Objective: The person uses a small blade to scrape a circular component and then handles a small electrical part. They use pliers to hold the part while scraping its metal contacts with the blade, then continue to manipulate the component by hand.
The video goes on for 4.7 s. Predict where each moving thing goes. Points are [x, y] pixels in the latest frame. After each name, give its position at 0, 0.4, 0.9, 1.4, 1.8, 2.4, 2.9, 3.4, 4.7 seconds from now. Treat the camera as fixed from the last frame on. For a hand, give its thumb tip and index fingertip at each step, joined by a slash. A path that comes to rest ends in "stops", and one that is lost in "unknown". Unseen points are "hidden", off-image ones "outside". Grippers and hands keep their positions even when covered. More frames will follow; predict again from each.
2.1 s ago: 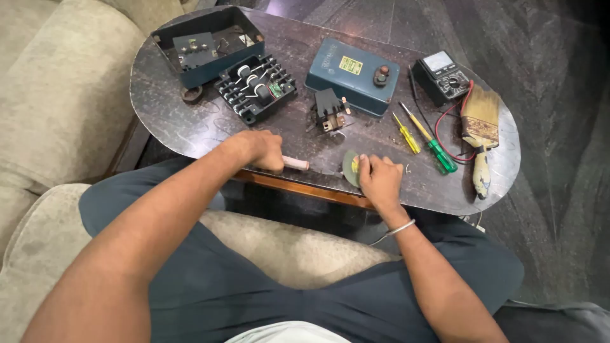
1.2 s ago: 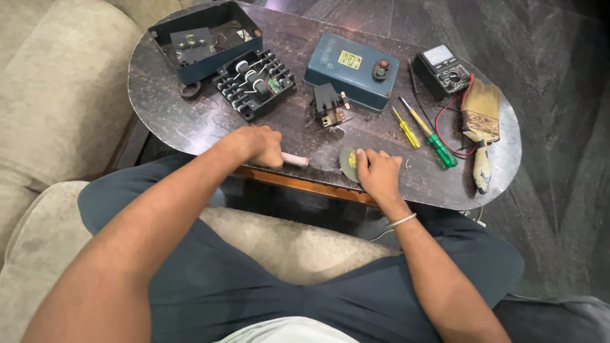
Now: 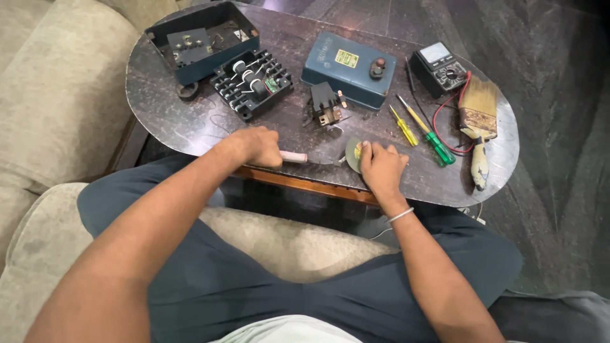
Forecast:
gray-green abrasive disc with yellow label: [360, 154] [386, 147] [368, 150] [352, 144] [354, 143] [351, 145] [357, 142] stops
small metal contact strip: [342, 159] [343, 158] [337, 147] stops
left hand: [273, 162]/[269, 150] [272, 159]/[268, 151] [265, 150]/[268, 150] stops
right hand: [364, 145]/[367, 153] [396, 136]/[390, 141] [365, 142]/[376, 152] [352, 135]/[359, 144] [354, 132]/[360, 143] [351, 136]/[360, 146] [357, 131]/[365, 144] [361, 128]/[369, 143] [355, 130]/[363, 144]

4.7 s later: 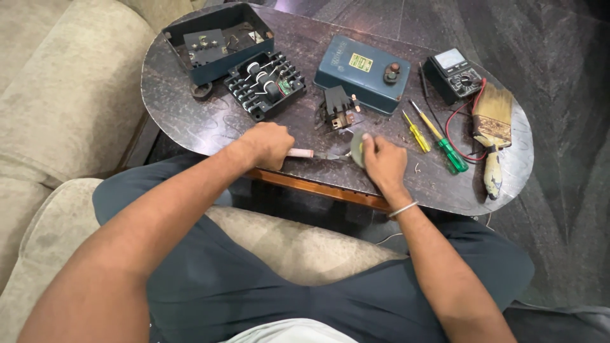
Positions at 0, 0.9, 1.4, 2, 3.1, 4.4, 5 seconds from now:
gray-green abrasive disc with yellow label: [365, 149] [367, 148] [367, 151] [365, 152] [370, 147] [385, 152] [390, 160]
small metal contact strip: [348, 154] [348, 154] [348, 156] [348, 158] [349, 154] [375, 155] [358, 162]
right hand: [365, 136]/[372, 150] [366, 136]/[375, 151] [365, 138]/[374, 149] [362, 139]/[373, 149] [370, 134]/[378, 145] [379, 138]/[374, 136] [361, 157]/[358, 151]

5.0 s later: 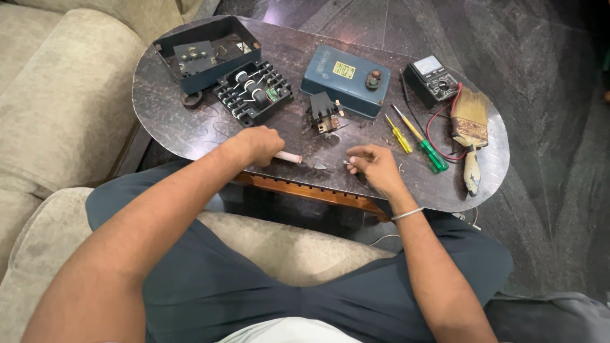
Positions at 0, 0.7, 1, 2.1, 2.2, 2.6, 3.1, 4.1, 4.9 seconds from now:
gray-green abrasive disc with yellow label: [381, 160] [381, 160] [381, 160] [381, 160] [381, 160] [381, 160] [373, 159] [378, 159] [352, 166]
small metal contact strip: [348, 164] [337, 167] [337, 168] [334, 174] [334, 175] [333, 173] [338, 169] [339, 164] [335, 172]
left hand: [264, 157]/[270, 154] [265, 158]/[271, 154] [267, 157]/[273, 154] [272, 162]/[274, 156] [274, 164]/[272, 156] [276, 168]/[268, 156] [273, 164]/[268, 156] stops
right hand: [351, 160]/[349, 154] [339, 164]/[337, 156] [339, 164]/[337, 156] [338, 172]/[339, 162] [336, 173]/[339, 163] [336, 173]/[338, 165] [372, 150]/[387, 140] [380, 146]/[384, 150] [350, 150]/[354, 159]

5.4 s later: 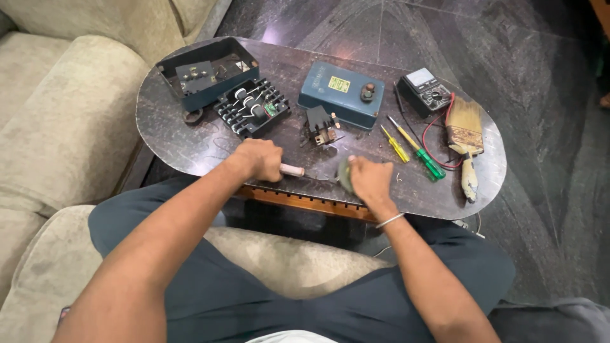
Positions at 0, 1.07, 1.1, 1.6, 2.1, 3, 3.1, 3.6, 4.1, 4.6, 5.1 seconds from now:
right hand: [351, 158]/[353, 170] [352, 162]/[356, 173] [351, 164]/[356, 175] [364, 152]/[365, 165] [354, 158]/[357, 170] [352, 158]/[354, 173] [346, 165]/[352, 178] [349, 160]/[352, 170] [357, 155]/[359, 165] [358, 162]/[363, 159] [351, 168]/[351, 153]

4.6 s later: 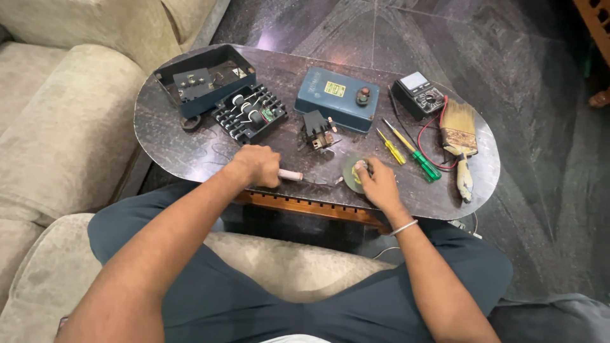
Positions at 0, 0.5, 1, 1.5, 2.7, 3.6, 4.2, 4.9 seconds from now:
gray-green abrasive disc with yellow label: [359, 173] [355, 178] [352, 178] [353, 179] [356, 178] [370, 183] hidden hidden
right hand: [358, 166]/[363, 163] [351, 172]/[351, 157] [348, 171]/[348, 156] [348, 173]/[346, 159] [354, 173]/[351, 159] [361, 177]/[369, 163] [342, 188]/[340, 182] [339, 189]/[338, 183]

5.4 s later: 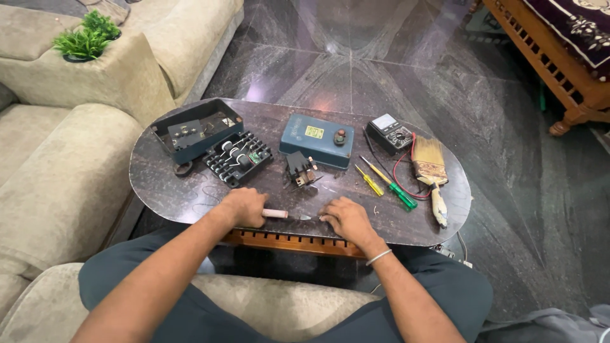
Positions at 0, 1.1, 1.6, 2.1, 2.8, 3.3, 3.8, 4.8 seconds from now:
black relay block with metal contacts: [301, 169] [301, 169] [301, 169] [300, 165] [303, 182] [303, 180] [303, 177] [312, 180]
left hand: [259, 217]/[263, 199] [271, 234]/[262, 201] [278, 219]/[258, 192] [314, 160]/[279, 144] [311, 201]/[306, 168] [321, 190]/[291, 163] [309, 168]/[303, 172] [293, 160]/[314, 173]
right hand: [323, 219]/[322, 214] [351, 200]/[353, 194] [359, 198]/[361, 190] [364, 196]/[362, 189] [359, 197]/[360, 192] [360, 198]/[360, 193] [357, 202]/[359, 198] [342, 192]/[340, 190]

